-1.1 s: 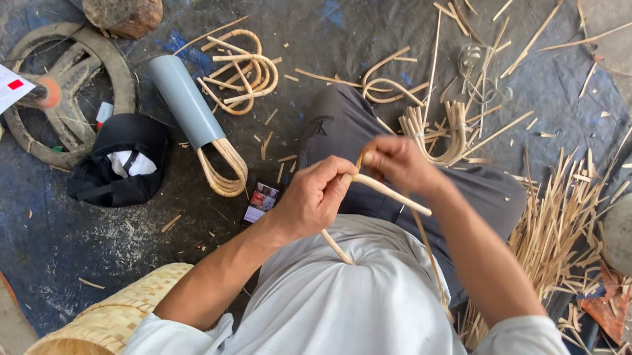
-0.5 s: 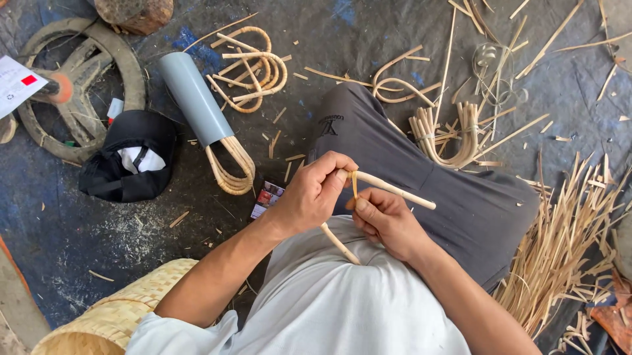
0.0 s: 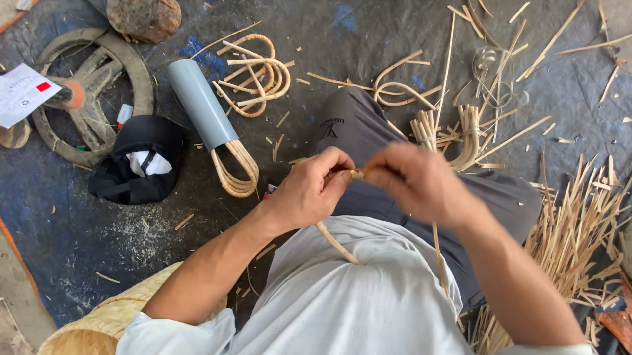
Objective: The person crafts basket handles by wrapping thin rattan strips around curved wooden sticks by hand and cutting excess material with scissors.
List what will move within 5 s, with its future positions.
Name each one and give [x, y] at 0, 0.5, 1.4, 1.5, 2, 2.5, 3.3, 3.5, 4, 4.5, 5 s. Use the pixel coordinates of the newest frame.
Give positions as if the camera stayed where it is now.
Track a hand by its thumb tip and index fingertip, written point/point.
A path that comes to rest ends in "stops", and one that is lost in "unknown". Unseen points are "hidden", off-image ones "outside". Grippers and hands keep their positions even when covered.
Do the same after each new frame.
curved rattan handle stick: [354, 175] [362, 183] [361, 178] [362, 180] [353, 178] [360, 175] [358, 191] [358, 193] [401, 191] [377, 193] [376, 183]
thin rattan wrapping strip: [436, 237] [353, 185] [353, 197] [355, 198] [361, 179] [437, 212] [455, 128] [525, 146] [410, 255] [389, 195] [380, 191]
left hand: [349, 176]/[350, 173] [345, 177]/[353, 175] [349, 178]/[354, 173] [350, 179]/[355, 175] [350, 179]/[349, 177] [345, 174]/[354, 171] [352, 189]/[354, 186] [356, 202]/[363, 191] [384, 212]/[396, 193] [374, 194]/[371, 184] [366, 190]/[369, 176]
right hand: [375, 175]/[376, 169] [355, 187]/[351, 191] [356, 216]/[349, 230] [355, 213]/[352, 223] [370, 185]/[370, 172] [354, 200]/[340, 199] [375, 176]/[364, 161] [396, 191]/[385, 172] [403, 201]/[388, 197] [395, 196]/[386, 194] [382, 192]/[375, 197]

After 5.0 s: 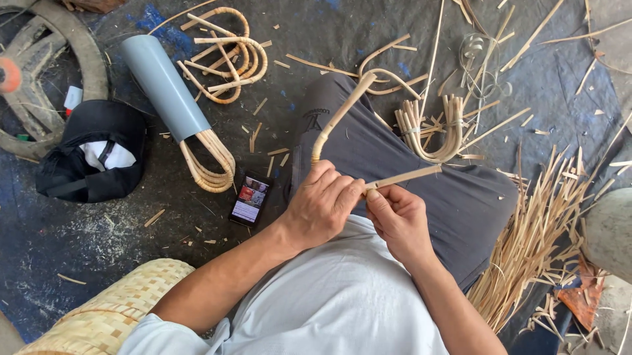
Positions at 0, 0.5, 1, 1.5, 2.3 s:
curved rattan handle stick: [367, 187] [366, 195] [367, 201] [369, 195] [372, 187]
thin rattan wrapping strip: [369, 191] [370, 197] [366, 206] [367, 204] [452, 180]
left hand: [356, 194]/[360, 179] [361, 203]/[363, 190] [360, 206]/[360, 198] [361, 191]/[364, 193] [362, 185]/[369, 184]
right hand: [372, 193]/[364, 197] [376, 194]/[371, 201] [371, 207]/[370, 205] [372, 208]/[363, 209] [375, 195]/[366, 200]

